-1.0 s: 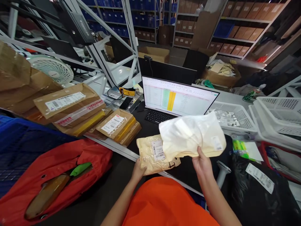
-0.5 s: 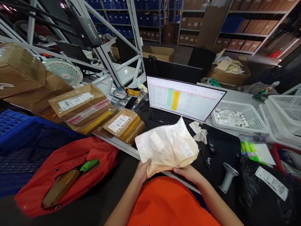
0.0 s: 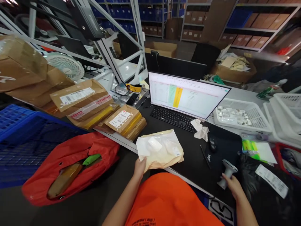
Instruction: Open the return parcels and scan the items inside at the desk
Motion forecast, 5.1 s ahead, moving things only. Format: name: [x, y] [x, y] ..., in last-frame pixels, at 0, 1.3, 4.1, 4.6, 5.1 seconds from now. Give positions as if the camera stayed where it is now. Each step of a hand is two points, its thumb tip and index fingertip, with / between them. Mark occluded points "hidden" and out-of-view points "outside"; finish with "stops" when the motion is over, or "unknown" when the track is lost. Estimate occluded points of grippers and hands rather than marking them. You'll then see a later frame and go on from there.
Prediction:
yellow padded envelope with black handwriting: [165, 163] [164, 167] hidden hidden outside
grey barcode scanner: [227, 173] hidden hidden hidden outside
left hand: [147, 157]/[147, 156] [151, 157]/[149, 157] outside unknown

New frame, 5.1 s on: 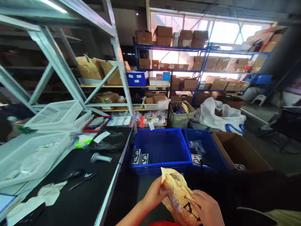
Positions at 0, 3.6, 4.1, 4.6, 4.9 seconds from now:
black plastic parcel with white label: [107, 141] hidden outside outside outside
black computer mouse: [75, 175] [75, 175] [75, 175] [72, 180] [72, 180]
left hand: [169, 193]/[169, 180] outside outside outside outside

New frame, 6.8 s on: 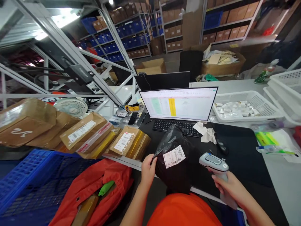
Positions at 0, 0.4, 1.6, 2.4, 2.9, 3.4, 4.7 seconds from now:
grey barcode scanner: [217, 172] [214, 173] [258, 173] [266, 177] stops
black plastic parcel with white label: [174, 158] [173, 159] [170, 151] [168, 160] [168, 161] [173, 154] [171, 164]
left hand: [155, 157]/[157, 156] [155, 159]/[158, 158] [160, 163]/[164, 163] [152, 164]/[152, 162] [150, 163]/[151, 164] [163, 168]/[168, 163] [176, 187]/[177, 185]
right hand: [210, 174]/[207, 171] [208, 177]/[207, 178] [237, 167]/[249, 160] [219, 147]/[221, 141] [219, 146]/[220, 142] [219, 145]/[225, 140] [178, 183]/[177, 185]

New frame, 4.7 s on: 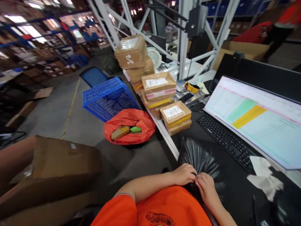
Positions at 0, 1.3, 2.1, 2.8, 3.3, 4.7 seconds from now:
black plastic parcel with white label: [200, 163] [199, 166] [208, 170] [206, 162] [202, 161] [211, 156]
white and green printed mailer bag: hidden hidden [202, 170] [192, 168] [192, 170] [197, 167]
left hand: [194, 183]/[195, 182] [187, 189]/[183, 186] [174, 169]/[166, 164] [187, 176]/[191, 168] [193, 182]/[191, 185] [195, 193]/[193, 183]
right hand: [197, 183]/[195, 183] [187, 189]/[186, 189] [237, 182]/[242, 189] [197, 173]/[194, 170] [199, 185]/[198, 188] [208, 197]/[210, 193]

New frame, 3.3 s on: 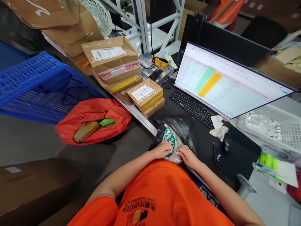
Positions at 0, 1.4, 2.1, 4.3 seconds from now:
black plastic parcel with white label: [178, 133] [185, 127] [190, 130] [182, 123]
white and green printed mailer bag: [171, 143] [174, 139] [180, 141] [186, 142]
left hand: [173, 152]/[172, 155] [176, 160]/[173, 153] [159, 148]/[153, 150] [176, 155]/[170, 156]
right hand: [178, 152]/[177, 155] [185, 158]/[187, 155] [203, 147]/[203, 148] unknown

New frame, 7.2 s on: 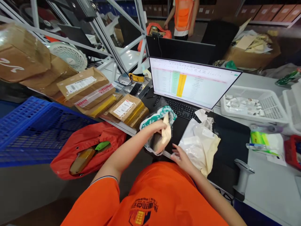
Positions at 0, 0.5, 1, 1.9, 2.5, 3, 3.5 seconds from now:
black plastic parcel with white label: [161, 108] [161, 108] [170, 144] [157, 111] [155, 119] [171, 107] [171, 107]
white and green printed mailer bag: hidden [141, 128] [149, 137] [164, 121] [155, 117] hidden hidden
large cream padded envelope with label: hidden [159, 124] [168, 126] [190, 116] [217, 129] [164, 132] [166, 131]
right hand: [171, 157]/[172, 143] [170, 129]/[168, 128] [177, 119]/[179, 124] [198, 110]/[194, 109] [215, 131]/[218, 127] [184, 130]/[185, 130] [170, 138]/[171, 131]

